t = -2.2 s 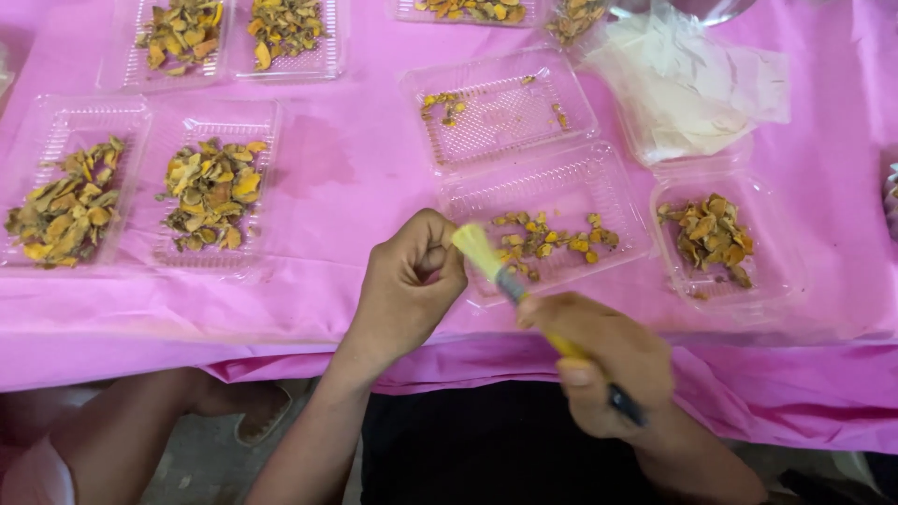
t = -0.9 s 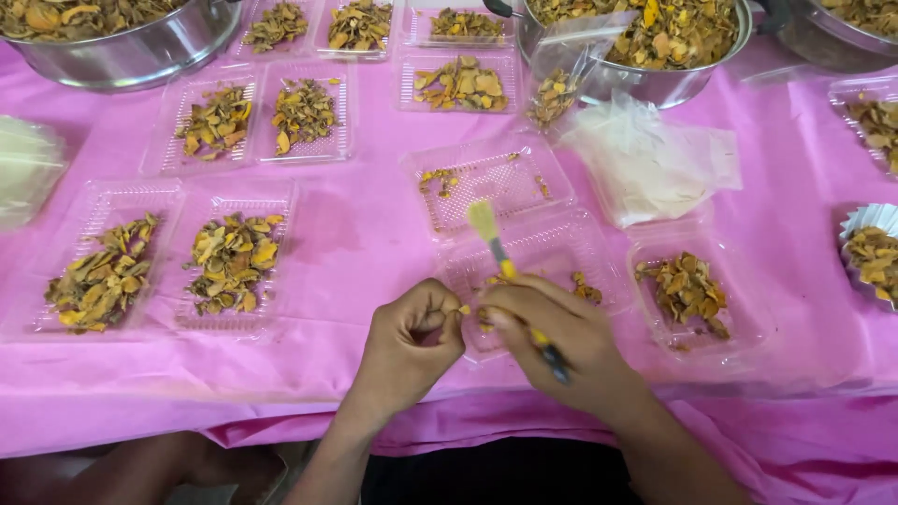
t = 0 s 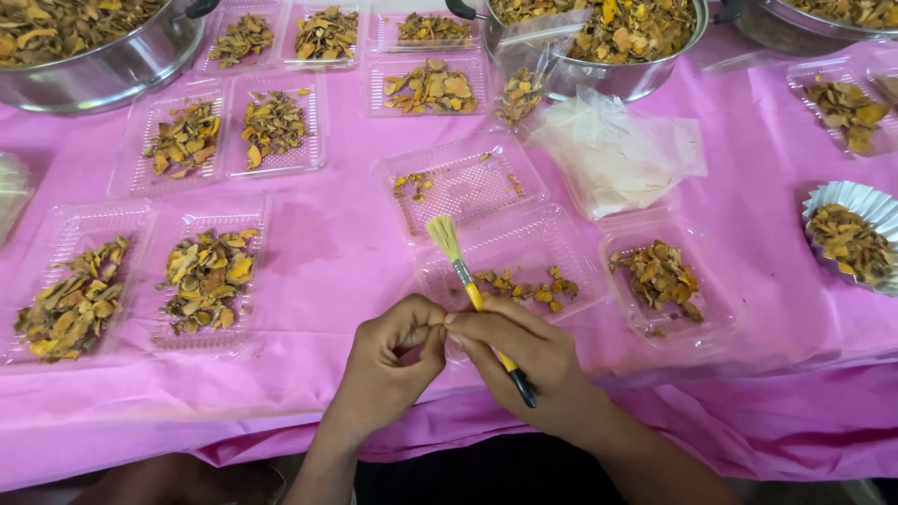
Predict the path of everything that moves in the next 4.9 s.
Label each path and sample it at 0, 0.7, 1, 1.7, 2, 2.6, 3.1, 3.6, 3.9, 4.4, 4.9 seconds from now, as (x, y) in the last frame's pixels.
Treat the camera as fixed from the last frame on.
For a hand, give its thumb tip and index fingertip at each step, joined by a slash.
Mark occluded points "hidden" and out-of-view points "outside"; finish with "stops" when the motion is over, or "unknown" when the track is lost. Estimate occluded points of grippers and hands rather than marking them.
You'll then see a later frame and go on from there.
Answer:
yellow-handled paintbrush: (478, 304) (685, 255) (524, 260) (518, 244) (513, 251) (537, 260) (554, 276) (555, 354) (547, 358) (482, 300) (486, 294)
small dried turmeric slice: hidden hidden hidden hidden hidden (483, 304) (462, 297) (447, 300) (450, 301) (447, 305) (454, 309)
left hand: (447, 335)/(448, 340) (444, 319)/(452, 295) (437, 320)/(445, 296) (437, 321)/(448, 302) (439, 320)/(449, 308) (471, 313)/(479, 303) (460, 306)/(447, 323) (445, 305)/(438, 325) (447, 310)/(441, 325) (447, 311)/(447, 324) (453, 318)/(454, 326)
right hand: (462, 333)/(453, 328) (660, 266)/(639, 245) (489, 308)/(472, 301) (479, 299)/(477, 291) (488, 301)/(470, 299) (489, 303)/(487, 301) (554, 308)/(535, 260) (596, 389)/(549, 341) (585, 403)/(547, 352) (459, 328)/(452, 308) (461, 311)/(457, 309)

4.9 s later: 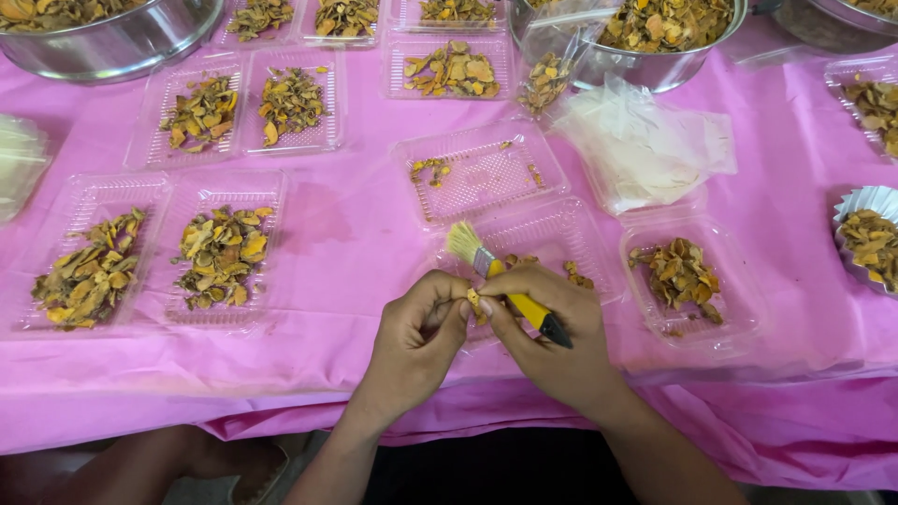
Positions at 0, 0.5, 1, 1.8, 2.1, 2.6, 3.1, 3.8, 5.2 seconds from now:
yellow-handled paintbrush: (508, 283) (524, 288) (538, 361) (659, 275) (737, 232) (599, 233) (560, 228) (530, 280) (588, 339)
small dried turmeric slice: (473, 297) (460, 293) (452, 286) hidden hidden hidden hidden hidden hidden
small dried turmeric slice: hidden hidden hidden hidden hidden hidden hidden (480, 298) (465, 287)
left hand: (470, 306)/(472, 314) (456, 303)/(447, 320) (459, 302)/(450, 314) (454, 294)/(461, 298) (453, 298)/(461, 293) (449, 303)/(462, 296) (455, 297)/(461, 291) (480, 310)/(482, 317) (458, 309)/(453, 314)
right hand: (481, 300)/(477, 297) (526, 309)/(502, 269) (561, 405)/(529, 349) (634, 282)/(633, 274) (735, 236)/(708, 230) (546, 266)/(533, 253) (514, 268)/(507, 266) (486, 313)/(476, 313) (655, 383)/(606, 321)

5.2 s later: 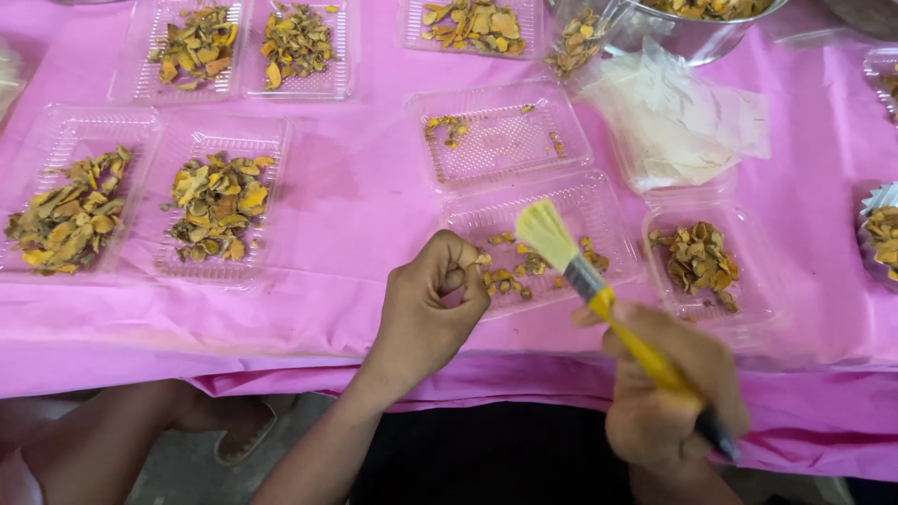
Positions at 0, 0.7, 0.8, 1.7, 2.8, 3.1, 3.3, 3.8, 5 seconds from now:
yellow-handled paintbrush: (619, 323) (573, 346) (555, 349) (531, 270) (610, 306) (527, 270) (633, 258) (717, 223) (546, 244)
small dried turmeric slice: (483, 260) (481, 262) (478, 259) (499, 288) (491, 284) (501, 284) hidden hidden hidden
left hand: (473, 281)/(470, 287) (474, 282)/(466, 288) (476, 284)/(468, 290) (484, 287)/(494, 291) (482, 294)/(481, 305) (494, 293)/(503, 299) (478, 277)/(486, 277) (478, 275)/(482, 278) (486, 277)/(486, 283)
right hand: (691, 374)/(639, 305) (601, 380)/(570, 347) (571, 387)/(545, 353) (516, 285)/(506, 285) (616, 324)/(601, 298) (511, 295)/(506, 272) (606, 274)/(599, 274) (688, 241)/(664, 230) (496, 272)/(496, 262)

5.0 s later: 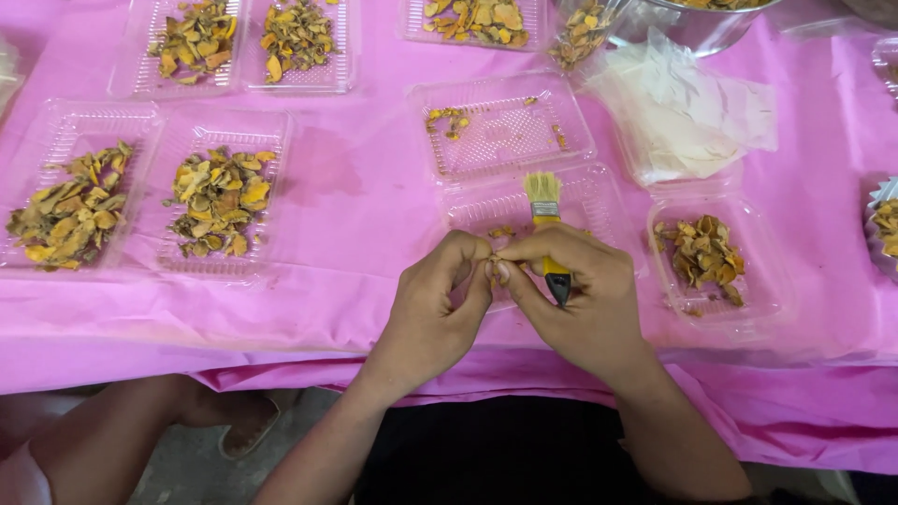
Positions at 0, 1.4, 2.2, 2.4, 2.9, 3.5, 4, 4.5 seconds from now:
yellow-handled paintbrush: (549, 238) (544, 238) (516, 217) (528, 213) (549, 220) (555, 230) (661, 280) (633, 311)
left hand: (488, 271)/(488, 277) (487, 277)/(481, 289) (462, 262)/(473, 258) (470, 269)/(483, 266) (495, 277)/(493, 290) (499, 278)/(499, 286) (494, 273)/(489, 290) (493, 273)/(491, 287)
right hand: (498, 267)/(498, 256) (502, 267)/(498, 251) (494, 288)/(491, 286) (527, 275)/(499, 281) (498, 267)/(502, 258) (510, 272)/(507, 257) (755, 345)/(659, 285) (670, 330)/(615, 310)

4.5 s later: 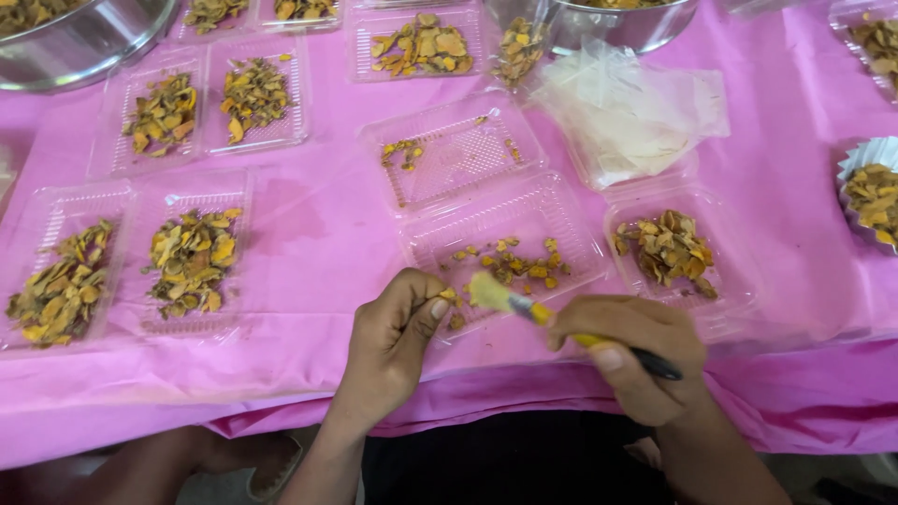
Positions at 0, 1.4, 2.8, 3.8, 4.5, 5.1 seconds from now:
yellow-handled paintbrush: (568, 325) (549, 318) (696, 206) (503, 247) (479, 253) (545, 331)
small dried turmeric slice: hidden hidden hidden (461, 294) (432, 302) (430, 294)
left hand: (442, 300)/(444, 313) (429, 310)/(417, 328) (431, 301)/(443, 309) (463, 318)/(469, 309) (434, 313)/(420, 328) (428, 315)/(411, 326)
right hand: (600, 342)/(555, 325) (586, 344)/(558, 304) (703, 220)/(670, 210) (467, 298)/(461, 288) (450, 288)/(434, 293) (591, 376)/(564, 324)

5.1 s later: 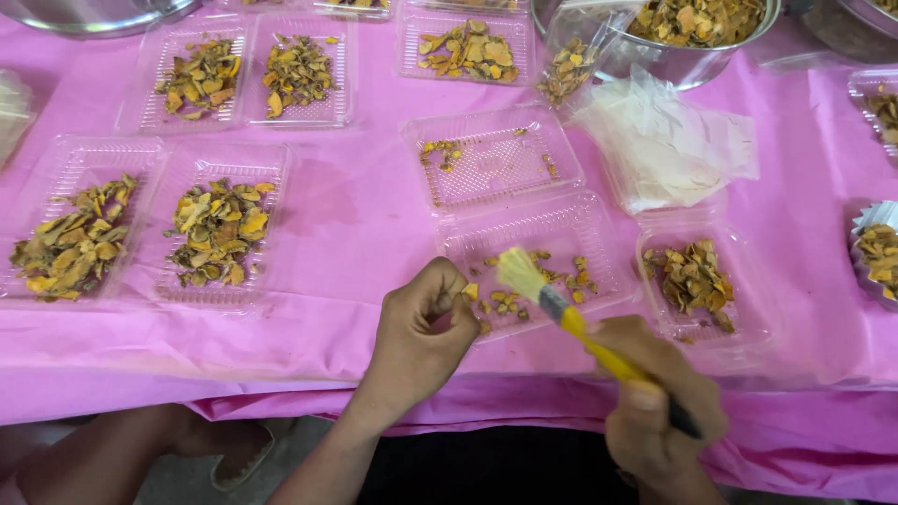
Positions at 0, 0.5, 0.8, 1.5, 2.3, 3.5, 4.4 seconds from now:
yellow-handled paintbrush: (592, 339) (550, 365) (561, 289) (540, 278) (613, 352) (740, 266) (570, 226)
small dried turmeric slice: (470, 290) (470, 288) (478, 292) (502, 290) (485, 300) hidden hidden
left hand: (463, 311)/(450, 320) (465, 306)/(456, 317) (471, 302)/(462, 318) (490, 318)/(499, 319) (488, 315)/(477, 328) (459, 300)/(473, 292) (459, 296)/(472, 286)
right hand: (643, 387)/(608, 334) (579, 411)/(550, 364) (557, 341)/(539, 318) (507, 303)/(512, 294) (664, 391)/(636, 360) (701, 283)/(715, 275) (549, 284)/(523, 271)

